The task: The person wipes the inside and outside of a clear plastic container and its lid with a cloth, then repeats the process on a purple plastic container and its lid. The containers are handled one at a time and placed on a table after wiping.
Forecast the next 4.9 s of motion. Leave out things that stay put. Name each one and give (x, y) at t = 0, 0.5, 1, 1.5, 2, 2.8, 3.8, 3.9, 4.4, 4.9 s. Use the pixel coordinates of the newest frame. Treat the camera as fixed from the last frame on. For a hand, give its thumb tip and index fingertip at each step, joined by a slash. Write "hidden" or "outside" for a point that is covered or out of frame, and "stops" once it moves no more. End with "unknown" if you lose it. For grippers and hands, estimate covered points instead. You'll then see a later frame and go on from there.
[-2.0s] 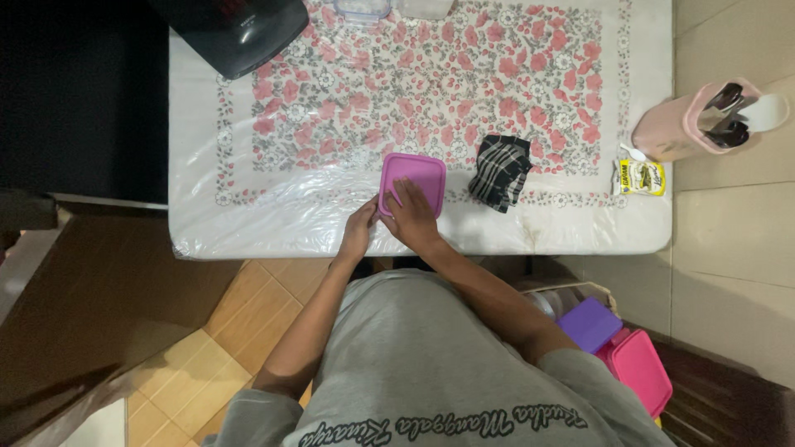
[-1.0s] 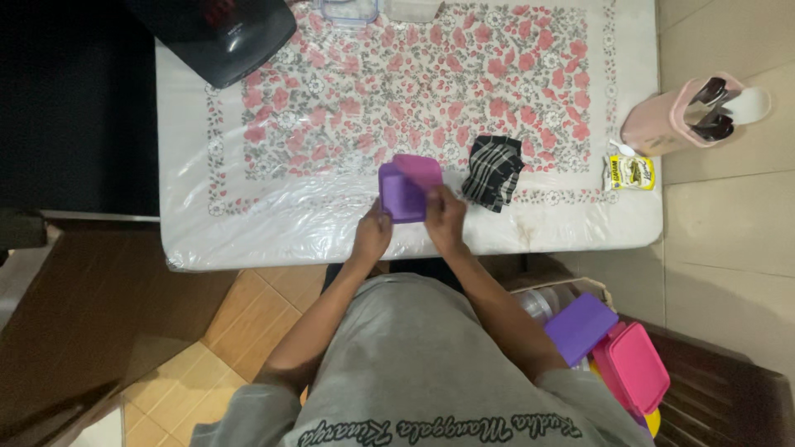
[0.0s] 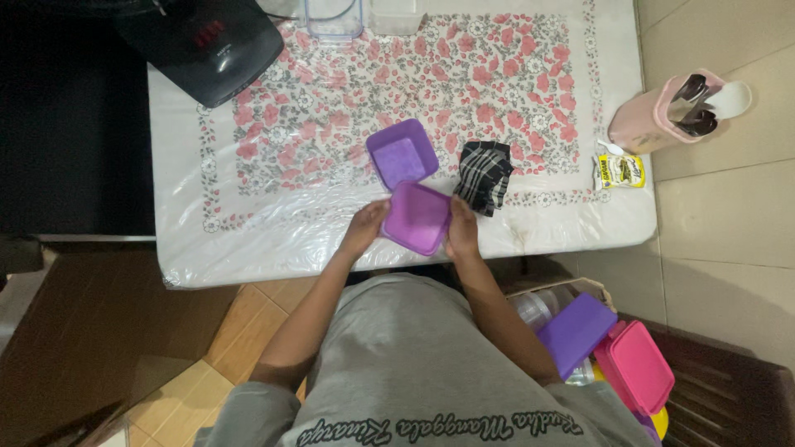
magenta square plastic lid: (416, 217) (387, 225) (376, 226) (380, 233) (381, 230) (390, 221) (379, 235) (384, 236) (383, 230) (376, 234)
black plaid cloth: (484, 176) (478, 170) (374, 232) (377, 231) (366, 233) (412, 221) (377, 224) (385, 212) (396, 196) (381, 214)
left hand: (383, 205)/(389, 206) (368, 233)/(370, 230) (355, 230)/(366, 224) (374, 227)/(386, 232) (370, 238)/(376, 217) (357, 218)/(374, 212) (342, 209)/(371, 207) (353, 212)/(376, 210) stops
right hand: (454, 197)/(444, 199) (456, 187)/(476, 168) (375, 249)/(368, 228) (384, 237)/(384, 214) (381, 245)/(371, 215) (411, 215)/(421, 194) (390, 232)/(381, 210) (391, 220)/(391, 196) (409, 208)/(407, 181) (395, 223)/(391, 199)

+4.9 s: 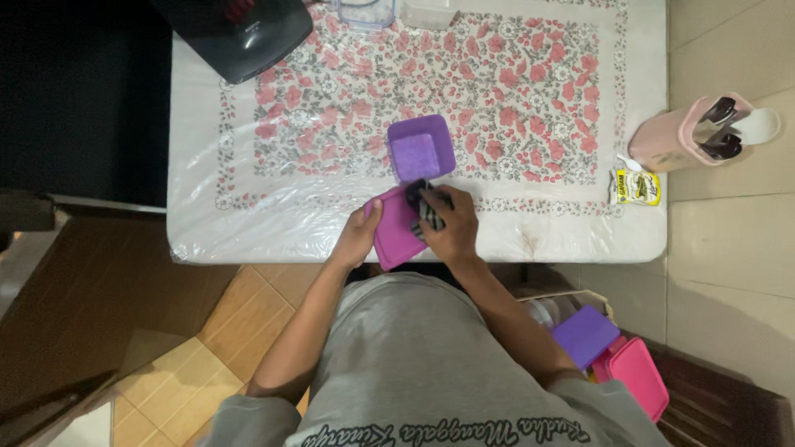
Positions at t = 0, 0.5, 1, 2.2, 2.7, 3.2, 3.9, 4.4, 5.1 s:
magenta square plastic lid: (400, 227) (398, 215) (409, 197) (401, 215) (402, 219) (403, 221) (415, 220) (429, 218) (444, 199)
black plaid cloth: (427, 207) (428, 200) (448, 214) (418, 199) (423, 208) (421, 214) (432, 222) (450, 221) (438, 230)
left hand: (379, 200)/(397, 200) (373, 192)/(389, 193) (382, 191)/(382, 181) (383, 192)/(400, 177) (384, 194)/(404, 181) (387, 193)/(406, 187) (404, 192)/(421, 185) (425, 187)/(433, 185) (420, 166)/(441, 156)
right hand: (421, 219)/(421, 194) (421, 212)/(426, 185) (429, 204)/(436, 201) (411, 201)/(420, 174) (415, 213)/(424, 186) (413, 219)/(422, 190) (422, 234)/(433, 204) (438, 228)/(458, 201) (439, 244)/(436, 221)

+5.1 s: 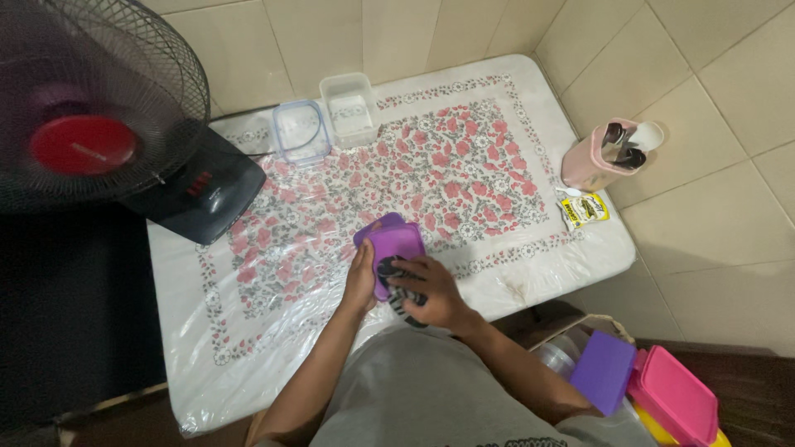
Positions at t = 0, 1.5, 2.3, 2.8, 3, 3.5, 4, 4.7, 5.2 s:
magenta square plastic lid: (396, 258) (406, 253) (398, 247) (386, 267) (344, 271) (328, 281) stops
purple square plastic container: (379, 231) (379, 231) (379, 231) (379, 231) (379, 231) (380, 235) (405, 255) (417, 273) (408, 263)
black plaid cloth: (399, 286) (406, 276) (426, 266) (417, 263) (418, 290) (434, 256) (406, 257) (407, 281) (398, 259)
left hand: (364, 239)/(381, 225) (375, 233)/(394, 221) (383, 233)/(362, 221) (377, 243)/(383, 229) (330, 250)/(331, 236) (363, 238)/(334, 224) (385, 246)/(372, 228) (408, 272)/(384, 245) (398, 255)/(376, 228)
right hand: (405, 298)/(393, 278) (401, 293)/(402, 268) (409, 271)/(423, 261) (403, 274)/(415, 245) (413, 301)/(417, 278) (434, 252)/(441, 241) (402, 273)/(405, 245) (407, 279)/(406, 264) (402, 282)/(390, 275)

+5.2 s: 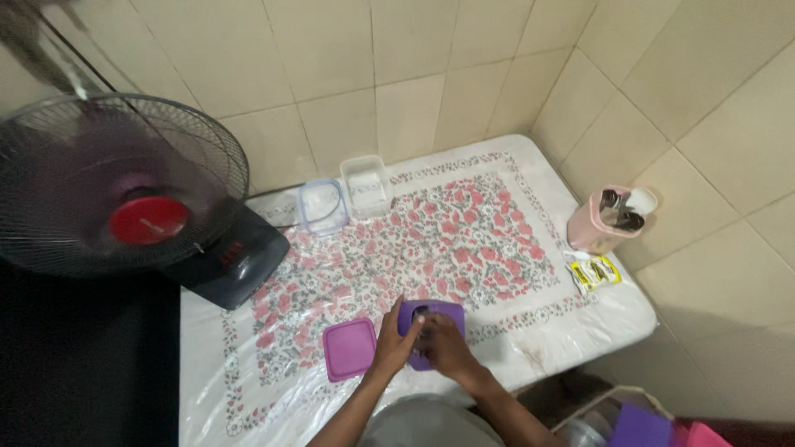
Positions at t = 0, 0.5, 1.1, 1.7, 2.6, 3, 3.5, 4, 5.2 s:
purple square plastic container: (431, 329) (431, 344) (428, 340) (440, 356) (422, 342) (424, 346) (421, 331) (422, 334) (428, 370)
black plaid cloth: (421, 325) (424, 351) (434, 338) (435, 376) (421, 341) (417, 354) (427, 327) (421, 334) (419, 367)
left hand: (421, 321)/(400, 295) (423, 331)/(400, 306) (427, 335)/(403, 305) (434, 347)/(414, 320) (415, 336)/(390, 312) (417, 337)/(399, 308) (417, 326)/(396, 294) (417, 327)/(392, 299) (417, 353)/(401, 329)
right hand: (425, 348)/(414, 341) (419, 357)/(413, 348) (430, 348)/(427, 335) (426, 347)/(419, 349) (412, 360)/(415, 325) (415, 367)/(409, 354) (423, 348)/(419, 343) (415, 348)/(407, 319) (420, 374)/(412, 352)

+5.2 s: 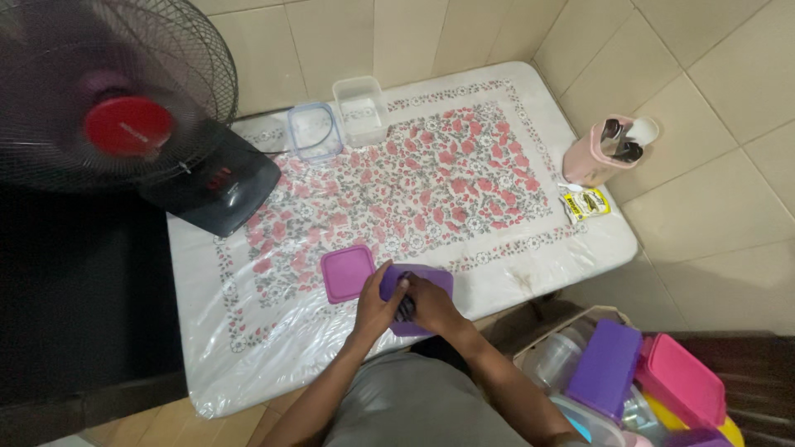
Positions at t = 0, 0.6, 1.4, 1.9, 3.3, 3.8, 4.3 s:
purple square plastic container: (417, 297) (408, 283) (423, 263) (425, 261) (422, 255) (393, 252) (387, 257)
black plaid cloth: (406, 298) (406, 284) (415, 267) (418, 272) (413, 279) (444, 252) (404, 241)
left hand: (405, 284)/(389, 262) (392, 274)/(375, 250) (418, 267)/(395, 234) (414, 259)/(395, 228) (415, 255)/(399, 222) (408, 287)/(385, 243) (400, 289)/(377, 253)
right hand: (407, 305)/(400, 284) (413, 307)/(409, 271) (415, 276)/(423, 245) (417, 277)/(406, 256) (408, 282)/(412, 268) (442, 259)/(453, 246) (398, 256)/(407, 231)

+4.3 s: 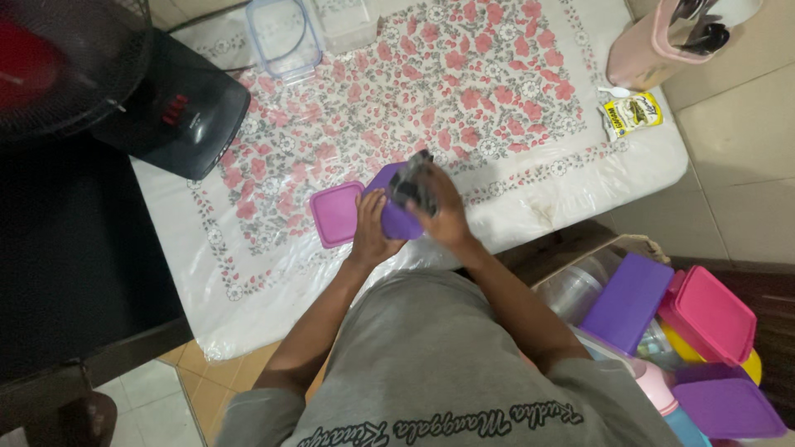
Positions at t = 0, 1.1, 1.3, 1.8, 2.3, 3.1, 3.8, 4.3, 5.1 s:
purple square plastic container: (397, 201) (411, 184) (414, 190) (409, 193) (403, 195) (395, 202) (395, 179) (393, 166) (402, 218)
black plaid cloth: (415, 184) (465, 164) (462, 160) (450, 178) (432, 178) (441, 195) (452, 179) (439, 180) (442, 203)
left hand: (413, 235)/(385, 199) (419, 211)/(360, 173) (418, 217)/(400, 206) (371, 186)/(390, 187) (364, 186)/(384, 185) (373, 192)/(365, 193) (367, 182)/(385, 170) (362, 178)/(378, 164) (372, 196)/(379, 173)
right hand: (409, 202)/(419, 172) (455, 164)/(454, 154) (449, 167)/(452, 155) (446, 190)/(452, 170) (430, 195)/(444, 165) (435, 201)/(433, 184) (442, 197)/(446, 173) (423, 193)/(443, 157) (435, 215)/(452, 175)

